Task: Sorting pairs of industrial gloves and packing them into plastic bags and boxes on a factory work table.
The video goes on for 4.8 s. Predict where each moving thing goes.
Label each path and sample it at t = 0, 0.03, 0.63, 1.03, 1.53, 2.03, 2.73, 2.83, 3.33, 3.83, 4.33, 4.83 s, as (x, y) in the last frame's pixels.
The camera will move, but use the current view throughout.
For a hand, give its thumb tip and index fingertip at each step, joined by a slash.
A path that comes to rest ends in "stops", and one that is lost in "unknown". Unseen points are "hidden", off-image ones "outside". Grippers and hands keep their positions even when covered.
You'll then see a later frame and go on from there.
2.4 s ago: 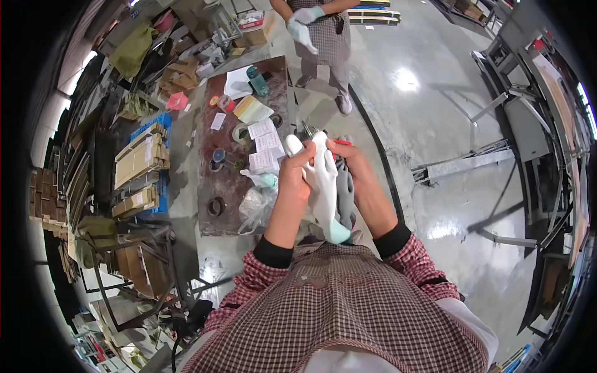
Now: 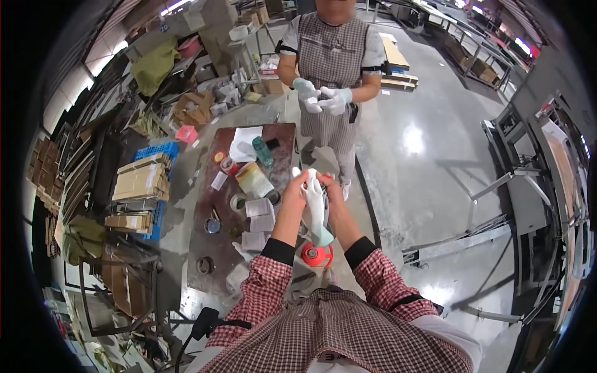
white glove with mint cuff: (315, 203) (316, 202) (310, 217) (306, 213) (307, 218) (301, 219) (316, 195) (317, 195) (296, 212) (269, 263) (240, 316) (239, 246)
gray gloves with red trim: (326, 200) (326, 200) (326, 218) (329, 193) (325, 197) (339, 203) (337, 195) (334, 193) (337, 210) (334, 219) (260, 323) (285, 264)
left hand: (304, 169)/(309, 171) (305, 169)/(310, 171) (304, 186)/(304, 186) (301, 182)/(299, 184) (304, 191)/(301, 190) (293, 191)/(290, 190) (307, 163)/(305, 164) (308, 160)/(306, 163) (287, 187)/(287, 186) (263, 244)/(264, 248) (223, 296)/(226, 296) (225, 314)/(227, 312)
right hand: (319, 173)/(314, 173) (320, 173)/(315, 173) (317, 184)/(313, 187) (315, 187)/(316, 183) (311, 194)/(316, 191) (328, 201)/(330, 179) (319, 163)/(321, 168) (319, 161)/(320, 166) (318, 190)/(322, 196) (320, 217)/(325, 200) (254, 328)/(252, 317) (252, 261)/(246, 248)

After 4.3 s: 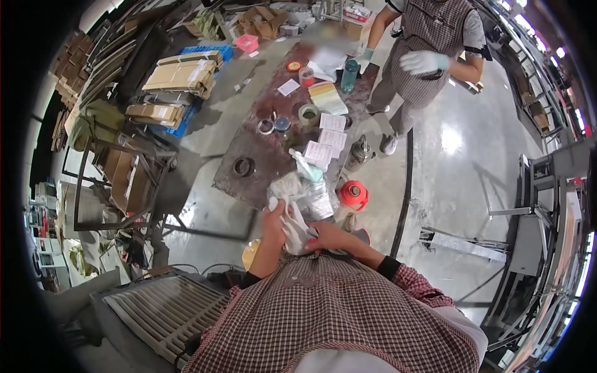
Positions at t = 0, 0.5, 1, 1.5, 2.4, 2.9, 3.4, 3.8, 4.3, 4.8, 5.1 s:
white glove with mint cuff: (294, 228) (315, 152) (340, 169) (312, 177) (311, 193) (319, 158) (256, 211) (257, 246) (243, 236) (291, 220) (324, 198)
white glove with mint cuff: (306, 167) (306, 167) (300, 163) (303, 175) (293, 194) (303, 163) (249, 209) (250, 244) (234, 236) (283, 219) (316, 197)
gray gloves with red trim: (314, 242) (363, 184) (357, 198) (346, 214) (332, 221) (342, 190) (342, 207) (325, 206) (343, 164) (365, 114) (392, 99)
clear plastic bag: (303, 196) (303, 196) (303, 196) (303, 196) (303, 196) (303, 196) (303, 196) (298, 188) (291, 191) (307, 183) (307, 183)
left hand: (283, 200)/(285, 201) (265, 225)/(267, 224) (312, 176)/(308, 166) (304, 196)/(302, 185) (286, 204)/(294, 203) (294, 167)/(309, 164) (251, 222)/(252, 214) (253, 255)/(249, 244) (235, 241)/(236, 230) (280, 230)/(280, 219) (312, 210)/(310, 200)
right hand: (309, 247)/(304, 233) (324, 172)/(322, 156) (345, 177)/(351, 168) (312, 206)/(312, 183) (322, 199)/(322, 196) (327, 178)/(331, 173) (331, 214)/(328, 205) (297, 206)/(294, 198) (305, 203)/(309, 201) (362, 95)/(372, 84) (382, 76)/(392, 63)

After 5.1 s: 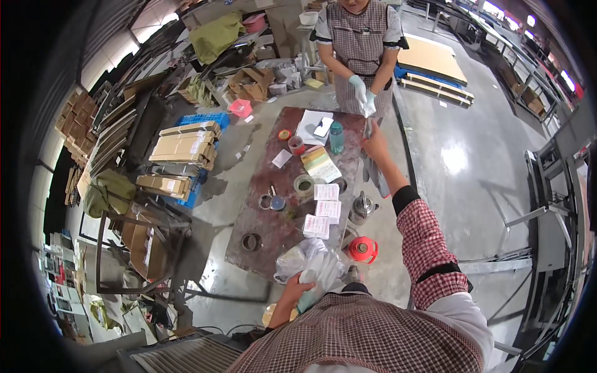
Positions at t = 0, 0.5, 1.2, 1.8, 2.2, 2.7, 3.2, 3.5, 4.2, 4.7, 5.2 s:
white glove with mint cuff: (323, 272) (339, 231) (362, 242) (339, 246) (344, 246) (345, 250) (346, 248) (343, 252) (347, 263) (351, 270) (340, 270)
white glove with mint cuff: (314, 274) (331, 233) (355, 243) (332, 246) (337, 247) (337, 251) (340, 251) (337, 256) (340, 266) (345, 273) (334, 273)
gray gloves with red trim: (372, 163) (377, 256) (385, 267) (361, 272) (367, 273) (371, 274) (367, 272) (362, 276) (358, 288) (360, 296) (354, 294)
clear plastic bag: (303, 261) (303, 261) (309, 266) (305, 264) (304, 263) (268, 273) (217, 260) (215, 244) (238, 170) (270, 167) (273, 170)
left hand: (312, 286)/(311, 276) (337, 246)/(331, 232) (299, 275)/(286, 261) (300, 284)/(297, 285) (283, 272)/(287, 276) (192, 265)/(194, 271) (122, 234)/(128, 233) (129, 192)/(136, 194) (209, 131)/(210, 135) (248, 145)/(250, 145) (249, 165)/(242, 158)
right hand: (357, 142)/(366, 124) (362, 238)/(352, 232) (368, 248)/(367, 241) (343, 253)/(344, 243) (350, 252)/(352, 241) (352, 256)/(354, 249) (353, 254)/(355, 246) (350, 260)/(349, 252) (351, 270)/(353, 266) (354, 276)/(357, 272) (346, 277)/(348, 272)

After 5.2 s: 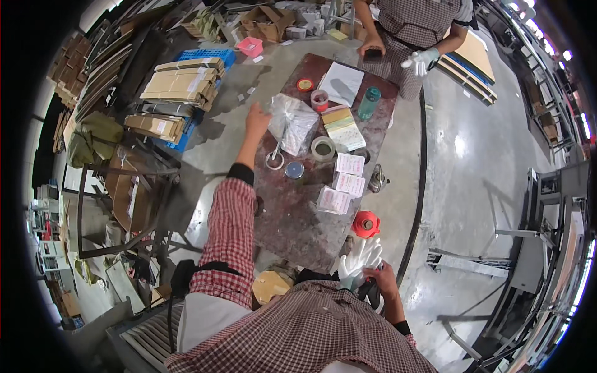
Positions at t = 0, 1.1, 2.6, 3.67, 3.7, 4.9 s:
white glove with mint cuff: (360, 261) (350, 252) (335, 250) (232, 235) (231, 230) hidden
white glove with mint cuff: (353, 263) (342, 254) (320, 256) (221, 237) (220, 231) hidden
gray gloves with red trim: (370, 290) (358, 283) (329, 288) (279, 246) (272, 244) hidden
left hand: (268, 114)/(259, 105) (338, 256)/(337, 238) (317, 273)/(313, 261) (218, 244)/(219, 233) (219, 238)/(220, 227) (176, 161)/(179, 159)
right hand: (365, 270)/(368, 265) (353, 263)/(355, 254) (327, 265)/(329, 256) (280, 218)/(279, 218) (270, 219)/(270, 219) (310, 128)/(315, 129)

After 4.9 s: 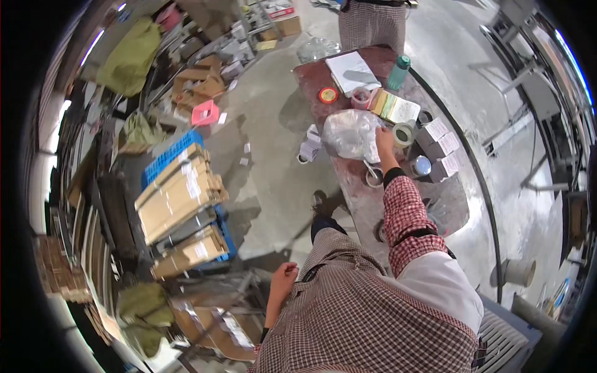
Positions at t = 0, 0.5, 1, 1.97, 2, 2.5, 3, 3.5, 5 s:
clear plastic bag: (354, 135) (341, 129) (352, 129) (348, 141) (347, 140) (344, 133) (352, 144) (345, 144) (344, 163)
left hand: (292, 271)/(290, 267) (304, 153)/(308, 145) (343, 139)/(347, 137) (323, 132)/(324, 129) (320, 127)/(320, 124) (314, 114)/(309, 114) (319, 102)/(309, 101) (318, 96)/(309, 93) (314, 109)/(314, 96)
right hand: (365, 130)/(366, 129) (354, 136)/(359, 142) (344, 131)/(346, 131) (375, 156)/(376, 155) (377, 155)/(377, 155) (344, 147)/(344, 149) (336, 149)/(336, 137) (333, 150)/(336, 141) (362, 116)/(356, 119)

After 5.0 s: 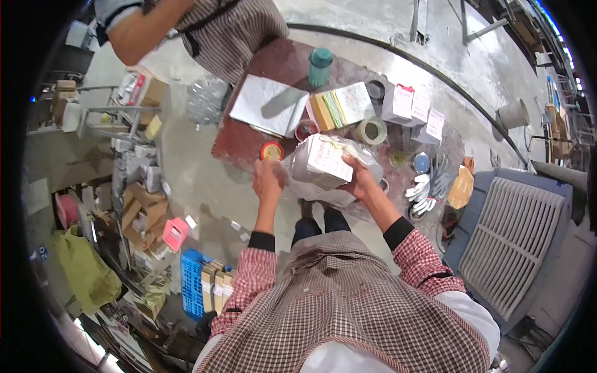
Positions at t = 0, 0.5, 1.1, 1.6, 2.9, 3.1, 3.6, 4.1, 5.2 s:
clear plastic bag: (338, 182) (310, 172) (310, 172) (310, 172) hidden hidden hidden hidden hidden
tied bundle of printed paper labels: (324, 160) (273, 154) (249, 140) (207, 184) (141, 274) (142, 272) (148, 270) (143, 265) (141, 263)
left hand: (277, 175)/(263, 162) (252, 143)/(240, 137) (239, 137)/(208, 116) (193, 188)/(176, 167) (139, 278)/(145, 278) (141, 275)/(146, 274) (149, 280)/(155, 274) (138, 270)/(148, 266) (142, 267)/(149, 262)
right hand: (341, 158)/(331, 157) (289, 153)/(291, 141) (299, 128)/(301, 111) (254, 127)/(247, 119) (133, 272)/(143, 262) (137, 275)/(141, 260) (143, 275)/(147, 259) (140, 269)/(144, 252) (133, 260)/(139, 249)

